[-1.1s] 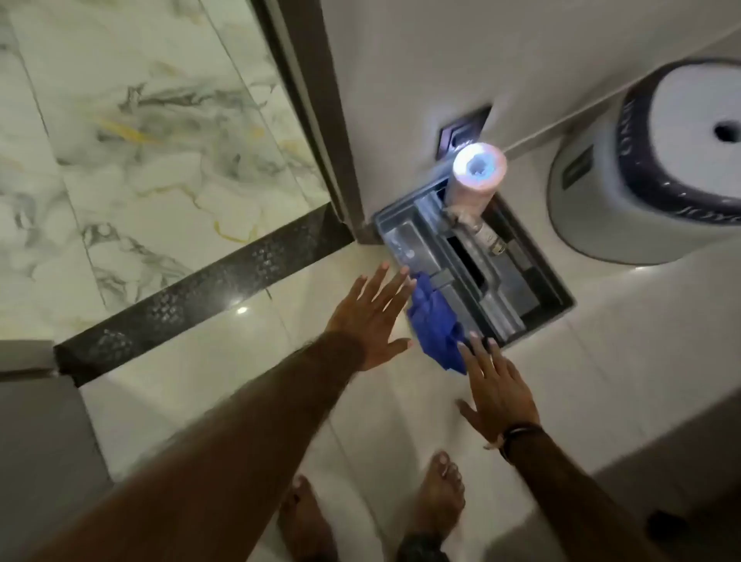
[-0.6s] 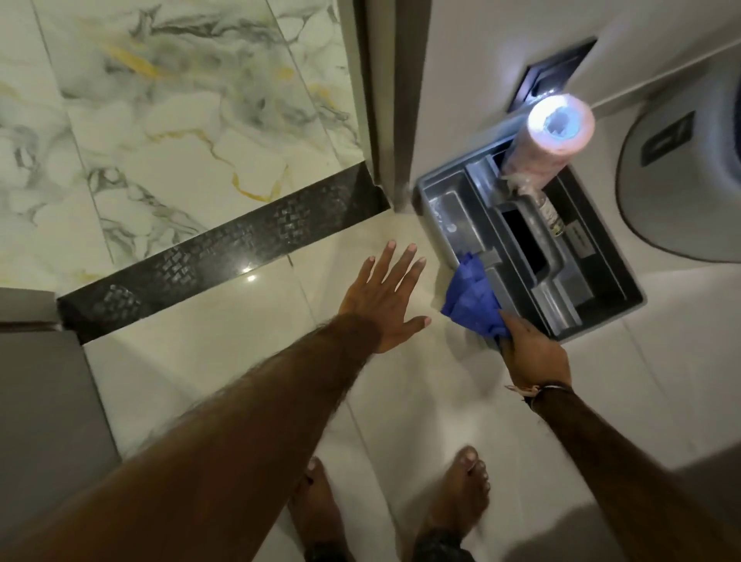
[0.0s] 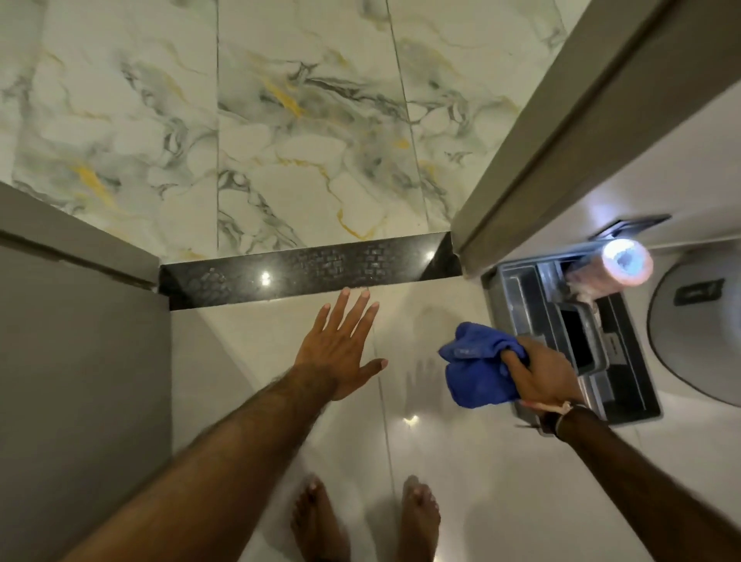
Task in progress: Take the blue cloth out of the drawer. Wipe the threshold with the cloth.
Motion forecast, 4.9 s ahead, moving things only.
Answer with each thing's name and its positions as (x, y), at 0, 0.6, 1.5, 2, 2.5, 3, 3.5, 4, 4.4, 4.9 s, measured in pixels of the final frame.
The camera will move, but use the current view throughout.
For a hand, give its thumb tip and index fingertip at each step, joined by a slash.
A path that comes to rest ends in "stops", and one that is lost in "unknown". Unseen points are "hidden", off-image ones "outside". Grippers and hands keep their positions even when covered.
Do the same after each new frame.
blue cloth: (480, 365) (414, 271) (348, 261) (253, 272) (206, 279) (324, 262) (439, 249) (358, 267) (255, 277) (208, 273)
left hand: (386, 354)/(372, 298) (342, 323)/(325, 291) (305, 328)/(285, 304) (254, 340)/(230, 321) (227, 342)/(197, 331) (288, 320)/(260, 301) (335, 314)/(314, 290) (302, 318)/(276, 297) (247, 333)/(215, 319) (226, 340)/(192, 328)
right hand: (502, 345)/(503, 347) (425, 287)/(436, 273) (326, 266)/(324, 248) (231, 283)/(224, 265) (190, 298)/(180, 283) (307, 271)/(303, 253) (423, 249)/(431, 235) (332, 276)/(327, 257) (233, 294)/(224, 277) (191, 287)/(184, 273)

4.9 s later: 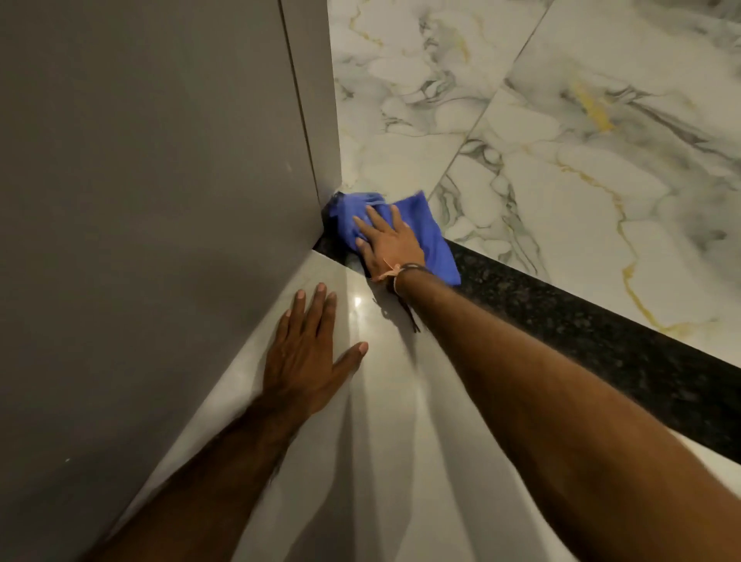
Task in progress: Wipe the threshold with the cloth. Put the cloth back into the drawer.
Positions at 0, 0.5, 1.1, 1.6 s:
blue cloth: (391, 234) (602, 344) outside outside
left hand: (361, 341)/(327, 290) (466, 367)/(444, 304) (582, 422)/(578, 350) outside
right hand: (361, 237)/(361, 215) (561, 352)/(557, 315) outside outside

